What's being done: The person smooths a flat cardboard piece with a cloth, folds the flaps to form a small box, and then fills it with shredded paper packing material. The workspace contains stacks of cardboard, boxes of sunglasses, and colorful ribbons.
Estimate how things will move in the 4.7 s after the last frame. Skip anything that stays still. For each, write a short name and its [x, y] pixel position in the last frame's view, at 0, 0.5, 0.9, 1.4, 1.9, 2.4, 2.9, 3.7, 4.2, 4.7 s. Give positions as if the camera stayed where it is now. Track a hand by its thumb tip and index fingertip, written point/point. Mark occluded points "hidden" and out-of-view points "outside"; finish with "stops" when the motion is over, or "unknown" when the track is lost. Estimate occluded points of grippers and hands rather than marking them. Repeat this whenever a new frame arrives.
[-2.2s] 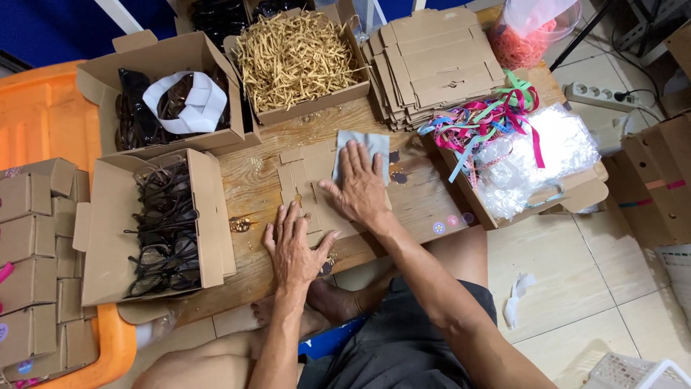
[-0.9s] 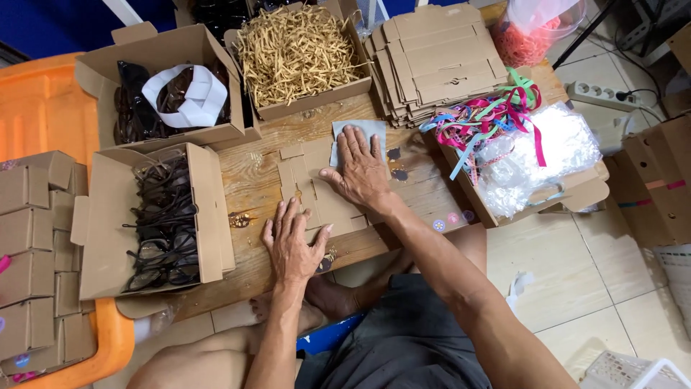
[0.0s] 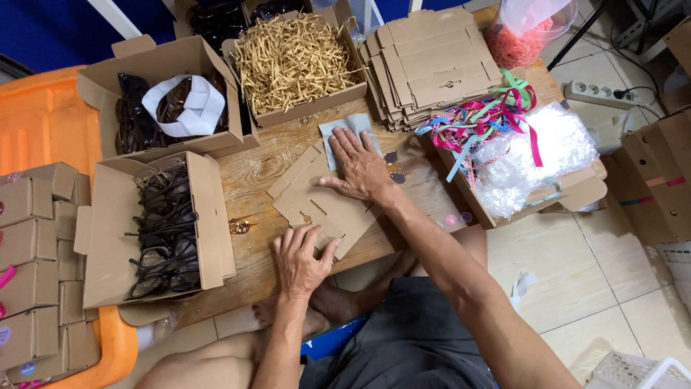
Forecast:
light blue-grey cloth: [349, 142] [342, 145] [345, 151] [358, 149] [380, 165] [337, 160] [388, 203] [368, 198] [354, 192] [378, 197]
right hand: [316, 186]/[332, 138] [301, 172]/[323, 141] [299, 186]/[322, 149] [316, 179]/[338, 145] [341, 206]/[357, 164] [304, 204]/[314, 162] [349, 251]/[363, 201] [342, 249]/[350, 201] [326, 248]/[335, 197] [348, 256]/[363, 203]

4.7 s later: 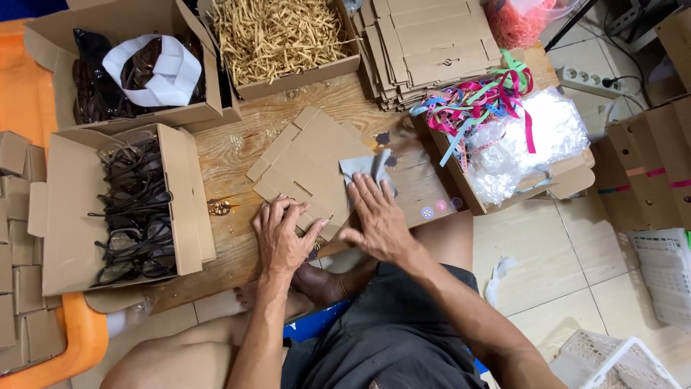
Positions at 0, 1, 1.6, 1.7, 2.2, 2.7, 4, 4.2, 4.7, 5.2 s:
light blue-grey cloth: [367, 177] [331, 150] [368, 145] [379, 155] [350, 136] [322, 129] [364, 145] [373, 139] [401, 147] [402, 150]
left hand: [328, 221]/[308, 207] [326, 221]/[307, 209] [329, 220]/[309, 206] [328, 220]/[308, 206] [329, 219]/[307, 208] [326, 219]/[318, 203] [334, 215]/[315, 203] [333, 214]/[314, 201] [297, 198]/[278, 190] [278, 201]/[256, 199]
right hand: [335, 237]/[350, 183] [298, 210]/[309, 159] [328, 194]/[349, 147] [340, 204]/[360, 157] [307, 191]/[323, 142] [303, 161]/[303, 129] [320, 167]/[351, 132] [326, 159]/[359, 124] [366, 171]/[385, 140] [344, 180]/[358, 163]

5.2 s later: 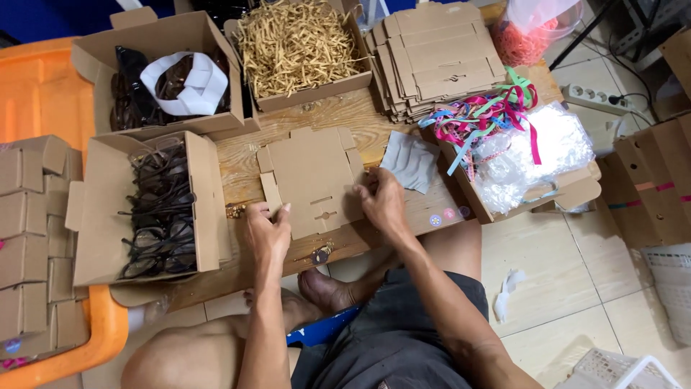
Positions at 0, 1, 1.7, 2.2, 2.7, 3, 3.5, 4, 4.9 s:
small foldable cardboard box: [313, 180] [302, 180] [302, 177] [300, 177] [297, 170] [297, 170] [298, 164] [299, 162] [309, 165]
left hand: [289, 209]/[268, 207] [286, 219]/[285, 206] [289, 203]/[289, 204] [288, 201]/[287, 206] [282, 199]/[288, 203] [291, 205]/[291, 207] [284, 197]/[274, 182] [288, 200]/[284, 190] [296, 204]/[287, 197]
right hand: [353, 190]/[366, 174] [348, 200]/[343, 194] [339, 186]/[340, 186] [346, 220]/[336, 184] [338, 193]/[335, 183] [332, 188]/[337, 188] [330, 177]/[337, 176] [321, 189]/[322, 180] [327, 205]/[331, 189]

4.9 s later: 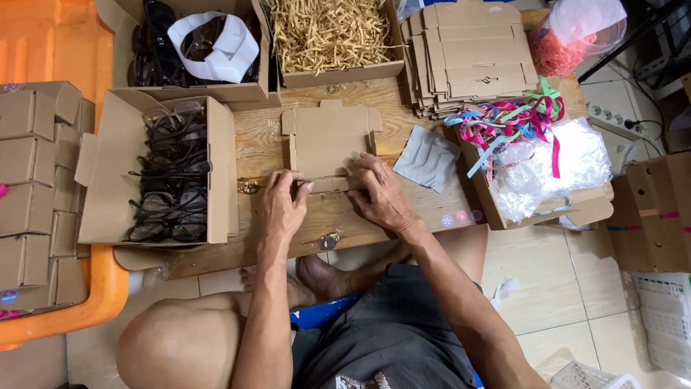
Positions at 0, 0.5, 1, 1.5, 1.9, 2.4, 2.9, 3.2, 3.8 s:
small foldable cardboard box: [330, 147] [332, 149] [329, 146] [331, 147] [328, 146] [324, 143] [325, 138] [320, 135] [327, 141]
left hand: [310, 185]/[302, 177] [304, 178]/[305, 178] [313, 183]/[289, 165] [310, 174]/[290, 150] [311, 173]/[306, 174] [310, 172]/[303, 175] [308, 168]/[303, 170] [310, 171]/[297, 157] [318, 181]/[288, 167]
right hand: [345, 190]/[351, 175] [362, 191]/[364, 171] [365, 185]/[365, 180] [359, 187]/[360, 183] [370, 185]/[366, 185] [360, 179]/[366, 182] [359, 159]/[363, 159] [342, 168]/[345, 162] [338, 185]/[333, 175]

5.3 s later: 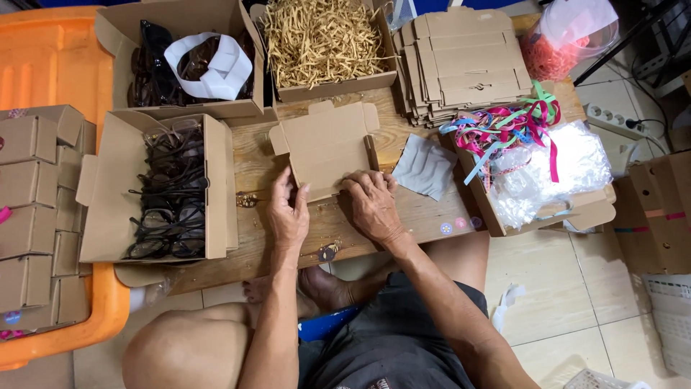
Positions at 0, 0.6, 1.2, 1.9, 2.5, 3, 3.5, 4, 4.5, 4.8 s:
small foldable cardboard box: [326, 149] [328, 154] [332, 147] [335, 133] stops
bunch of shredded paper: hidden hidden hidden hidden hidden hidden [346, 33] [430, 8] [341, 100] [322, 105]
left hand: [308, 184]/[289, 167] [330, 194]/[325, 191] [332, 188]/[326, 186] [322, 78]/[318, 52] [329, 72]/[326, 61] [318, 75]/[319, 56] [314, 81]/[317, 74] [326, 77]/[316, 67] [326, 74]/[330, 59] [329, 74]/[333, 62]
right hand: [354, 188]/[340, 185] [350, 186]/[338, 187] [337, 187]/[342, 186] [339, 70]/[349, 38] [342, 44]/[338, 39] [325, 64]/[336, 34] [369, 31]/[362, 21] outside [352, 102]/[332, 87] [373, 71]/[379, 47]

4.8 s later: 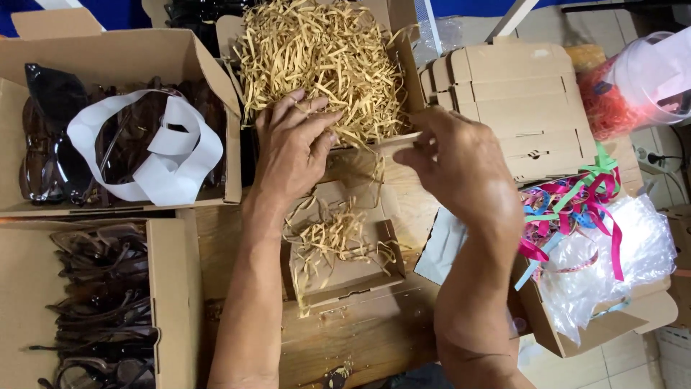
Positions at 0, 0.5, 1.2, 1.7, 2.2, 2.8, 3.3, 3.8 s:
left hand: [330, 135]/[337, 117] [335, 138]/[336, 134] [314, 136]/[322, 139] [316, 137]/[327, 114] [324, 132]/[331, 120] [325, 136]/[327, 127] [316, 134]/[326, 129] [322, 122]/[336, 119]
right hand: [401, 155]/[413, 119] [379, 129]/[382, 116] [383, 213]/[372, 215] [363, 240]/[334, 243] [331, 172]/[336, 156] [330, 170]/[325, 155] [330, 147]/[331, 129] [351, 205]/[346, 197]

